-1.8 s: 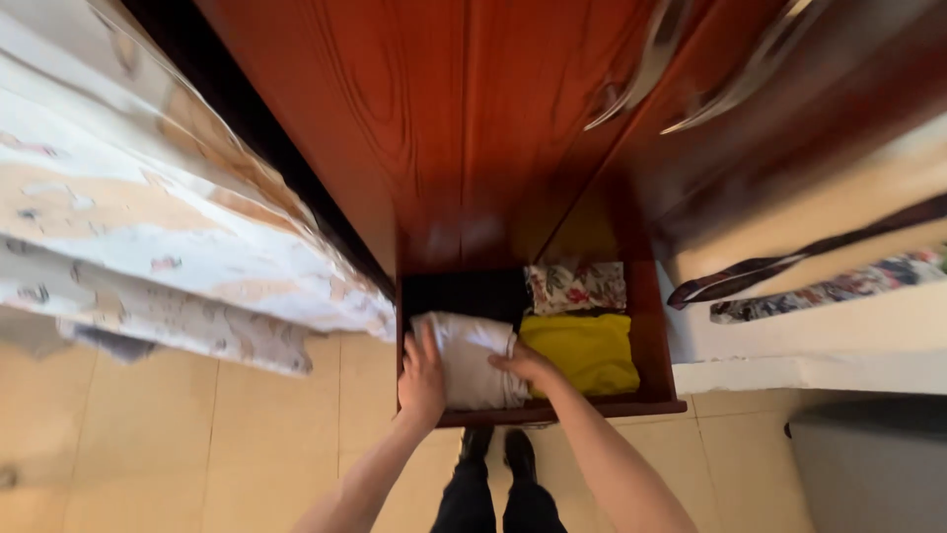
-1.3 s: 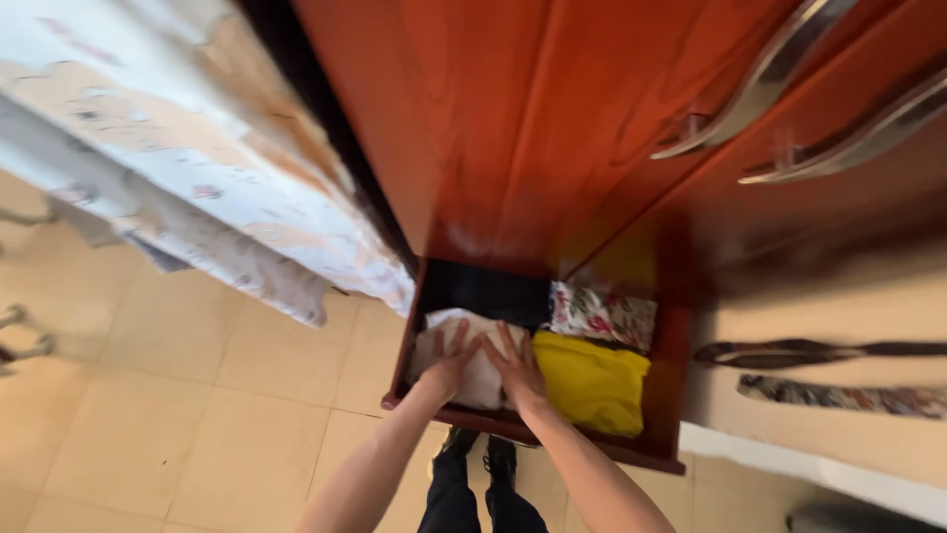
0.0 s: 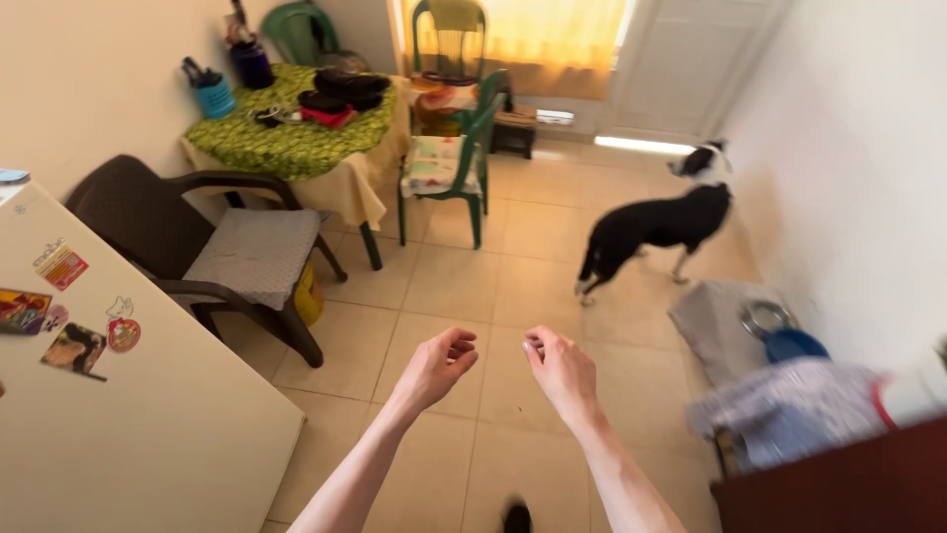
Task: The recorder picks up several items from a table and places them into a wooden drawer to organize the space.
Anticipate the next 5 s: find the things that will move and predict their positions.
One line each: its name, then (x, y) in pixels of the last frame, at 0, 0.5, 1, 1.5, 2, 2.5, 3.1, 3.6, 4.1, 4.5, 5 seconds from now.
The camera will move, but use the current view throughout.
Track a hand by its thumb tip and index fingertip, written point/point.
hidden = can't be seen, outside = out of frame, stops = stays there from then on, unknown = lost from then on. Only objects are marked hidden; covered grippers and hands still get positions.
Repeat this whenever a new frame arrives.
black velvet garment: (352, 84) (352, 84) (352, 84) (352, 84) (348, 81) (333, 46) (288, 84) (319, 141) (329, 147) (320, 121) (323, 136)
left hand: (475, 352)/(470, 337) (395, 188)/(391, 186) (338, 132)/(339, 133) (345, 98)/(347, 101) (345, 85)/(332, 100) (336, 47)/(332, 50) (287, 71)/(271, 59) (280, 137)/(281, 141) (305, 143)/(305, 147) (302, 125)/(301, 128) (304, 150)/(300, 153)
right hand: (528, 342)/(532, 336) (414, 156)/(414, 154) (354, 105)/(354, 103) (356, 80)/(357, 79) (364, 72)/(364, 72) (351, 48)/(352, 51) (321, 99)/(304, 104) (352, 128)/(338, 137) (358, 144)/(364, 146) (308, 127)/(313, 122) (322, 130)/(327, 125)

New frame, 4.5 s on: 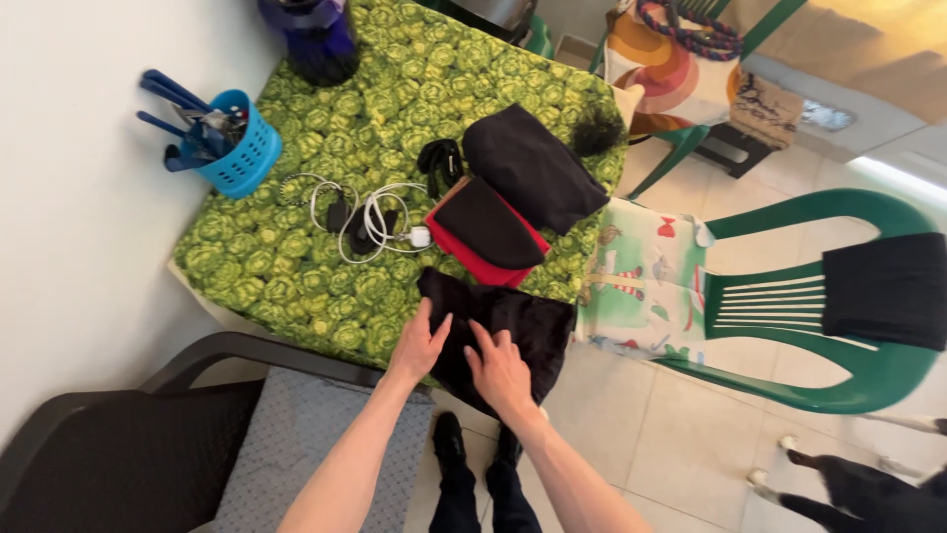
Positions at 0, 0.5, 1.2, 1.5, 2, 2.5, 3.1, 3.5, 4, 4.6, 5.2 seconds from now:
black velvet garment: (497, 338) (487, 343) (469, 330) (476, 353) (710, 397) outside outside hidden hidden outside outside
left hand: (449, 317)/(439, 303) (433, 323)/(421, 310) (451, 327)/(431, 293) (445, 343)/(447, 324) (598, 340)/(625, 350) outside outside outside outside outside outside
right hand: (467, 350)/(476, 323) (496, 352)/(506, 338) (513, 337)/(546, 333) (517, 333)/(503, 331) (709, 395)/(683, 344) outside outside unknown

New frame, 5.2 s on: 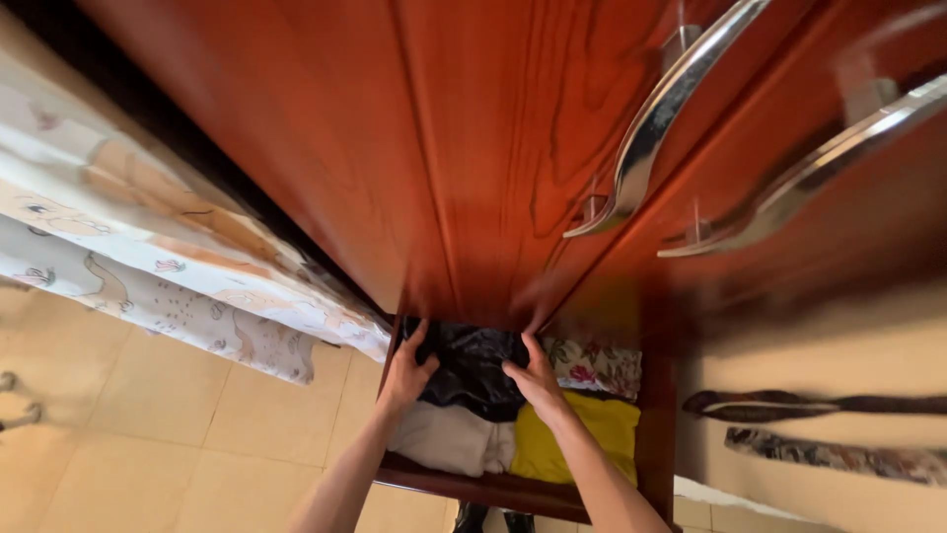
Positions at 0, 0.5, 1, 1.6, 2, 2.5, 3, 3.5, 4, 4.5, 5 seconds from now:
black velvet garment: (471, 367) (474, 359) (477, 351) (448, 401) hidden hidden hidden hidden hidden hidden hidden
left hand: (433, 358)/(427, 317) (424, 328)/(424, 327) (484, 363)/(441, 316) (238, 498)/(237, 483) outside outside outside outside outside outside outside
right hand: (505, 363)/(521, 326) (505, 336)/(512, 336) (484, 366)/(506, 323) (262, 471)/(254, 456) outside outside outside outside outside outside outside

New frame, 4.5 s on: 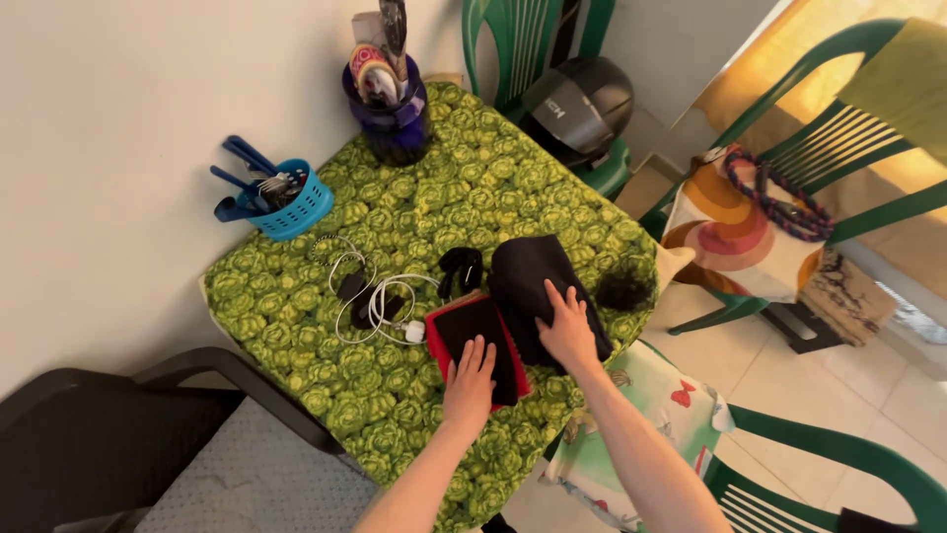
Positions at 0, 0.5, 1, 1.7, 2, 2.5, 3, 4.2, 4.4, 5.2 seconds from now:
charcoal black folded garment: (545, 296) (594, 326) (444, 457) (437, 464) (433, 467) (428, 462) (429, 453) (437, 478) outside outside
left hand: (490, 381)/(491, 344) (493, 369)/(486, 338) (427, 459)/(432, 409) (440, 480)/(435, 452) (422, 433)/(406, 394) (451, 490)/(451, 454) (399, 438)/(387, 416) (378, 455)/(405, 432) (505, 503)/(528, 494) outside
right hand: (537, 324)/(552, 279) (610, 350)/(613, 317) (464, 490)/(478, 444) (490, 512)/(509, 486) (488, 504)/(504, 483) (487, 510)/(510, 485) (457, 492)/(479, 477) (529, 521)/(509, 475) outside unknown

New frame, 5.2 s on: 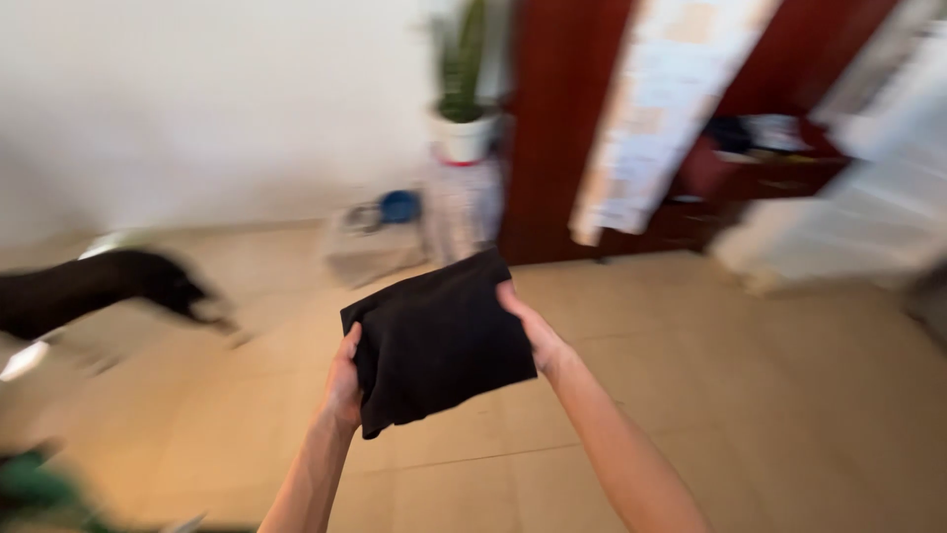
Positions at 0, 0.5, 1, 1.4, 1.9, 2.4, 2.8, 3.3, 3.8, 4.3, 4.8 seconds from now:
charcoal black folded garment: (438, 341) (672, 243) (825, 172) (836, 139) (773, 123) (758, 128) (730, 151) (734, 146) (731, 139) (745, 121) (724, 148)
left hand: (356, 325)/(394, 329) (635, 239)/(630, 221) (783, 160)/(771, 130) (790, 140)/(792, 122) (754, 118)/(734, 113) (737, 129)/(720, 115) (701, 141)/(692, 136) (683, 149)/(679, 154) (755, 117)/(739, 109) (741, 139)/(733, 127) (721, 135)/(701, 144)
right hand: (520, 277)/(469, 296) (731, 213)/(721, 220) (875, 162)/(867, 179) (871, 127)/(863, 133) (795, 115)/(792, 120) (770, 118)/(766, 128) (739, 137)/(732, 146) (757, 126)/(750, 120) (729, 152)/(724, 152) (756, 118)/(751, 109) (718, 148)/(719, 156)

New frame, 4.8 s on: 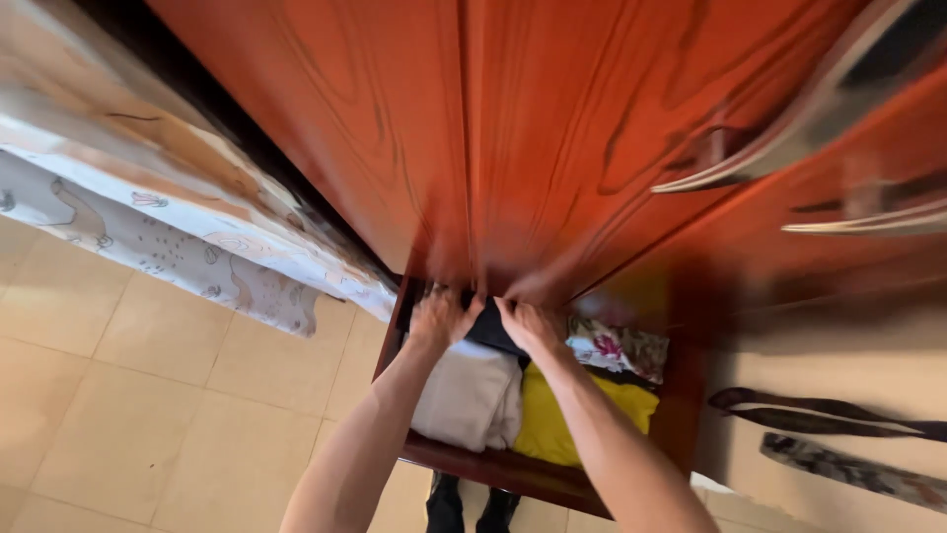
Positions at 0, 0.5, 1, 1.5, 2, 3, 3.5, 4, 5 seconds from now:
left hand: (482, 297)/(456, 288) (483, 296)/(460, 283) (426, 388)/(403, 358) outside outside outside outside outside outside
right hand: (499, 301)/(511, 307) (497, 314)/(514, 298) (455, 377)/(463, 342) outside outside outside outside outside outside

